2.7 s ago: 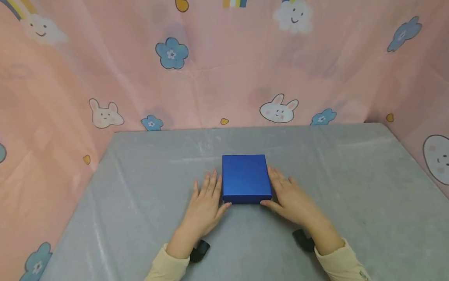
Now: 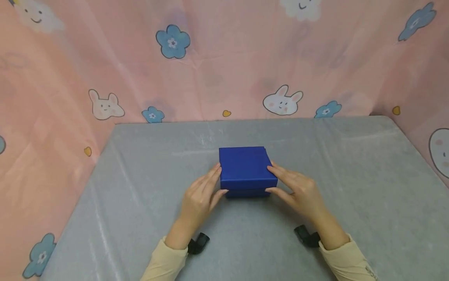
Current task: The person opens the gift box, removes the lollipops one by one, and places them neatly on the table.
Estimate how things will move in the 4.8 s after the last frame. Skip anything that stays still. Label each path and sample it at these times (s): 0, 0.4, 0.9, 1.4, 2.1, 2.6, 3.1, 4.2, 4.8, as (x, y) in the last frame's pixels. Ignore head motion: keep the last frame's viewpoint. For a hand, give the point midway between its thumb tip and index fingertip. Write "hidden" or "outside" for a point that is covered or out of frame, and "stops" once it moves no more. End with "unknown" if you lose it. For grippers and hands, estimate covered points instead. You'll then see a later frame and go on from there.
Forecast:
blue gift box lid: (248, 167) (244, 173) (252, 184) (242, 188) (235, 178) (201, 171) (178, 175) (188, 177) (191, 176)
left hand: (231, 178) (225, 178) (229, 185) (219, 174) (213, 167) (183, 160) (164, 165) (176, 173) (179, 171)
right hand: (274, 179) (273, 179) (284, 177) (275, 178) (268, 169) (232, 162) (206, 169) (209, 174) (209, 174)

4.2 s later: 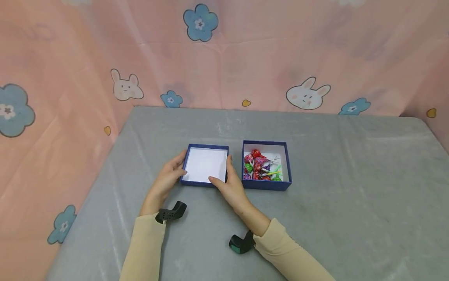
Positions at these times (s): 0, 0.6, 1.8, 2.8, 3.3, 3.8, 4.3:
pink lollipop with white stick: (250, 159) (250, 159) (250, 159) (252, 159) (252, 160) (254, 155) (277, 141)
left hand: (193, 161) (196, 159) (244, 151) unknown
right hand: (226, 165) (227, 165) (264, 162) (269, 161) (269, 164) (274, 159) (297, 148)

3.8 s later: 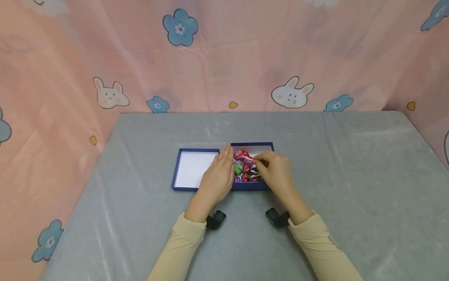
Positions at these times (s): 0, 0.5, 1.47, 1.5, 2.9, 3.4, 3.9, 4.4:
pink lollipop with white stick: (241, 157) (263, 142) (269, 147) (270, 146) (287, 149) stops
right hand: (260, 159) (282, 148) (284, 160) (284, 161) (294, 163) (294, 163) (298, 162) (296, 158)

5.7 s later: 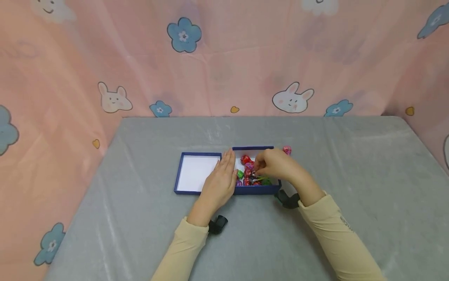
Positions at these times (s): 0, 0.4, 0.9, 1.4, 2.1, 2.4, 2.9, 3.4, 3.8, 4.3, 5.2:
dark red lollipop with yellow stick: (250, 174) (250, 174) (250, 172) (256, 168) (272, 165) (274, 166) (275, 166) (276, 164) (286, 154) (301, 151) (299, 153)
right hand: (262, 174) (265, 181) (264, 177) (273, 170) (287, 172) (287, 174) (287, 174) (287, 173) (296, 163) (308, 159) (306, 160)

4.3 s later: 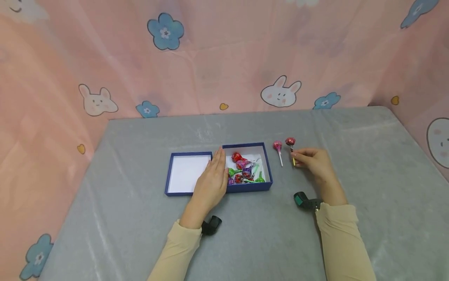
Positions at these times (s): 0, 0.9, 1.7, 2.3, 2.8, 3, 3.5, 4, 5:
right hand: (298, 154) (296, 154) (295, 155) (296, 156) (296, 158) (296, 157) (295, 155) (293, 154) (251, 171)

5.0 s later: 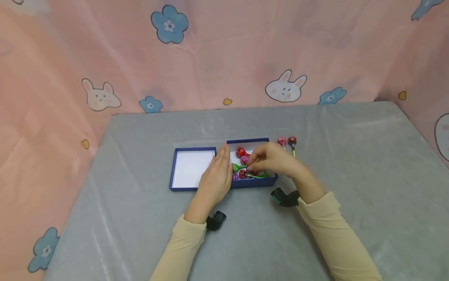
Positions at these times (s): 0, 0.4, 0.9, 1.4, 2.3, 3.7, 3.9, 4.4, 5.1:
red lollipop with green stick: (243, 174) (243, 174) (245, 176) (244, 173) (263, 159) (276, 163) (276, 162) (277, 158) (308, 139)
right hand: (256, 167) (255, 174) (262, 175) (260, 175) (278, 163) (288, 170) (287, 170) (288, 166) (313, 150)

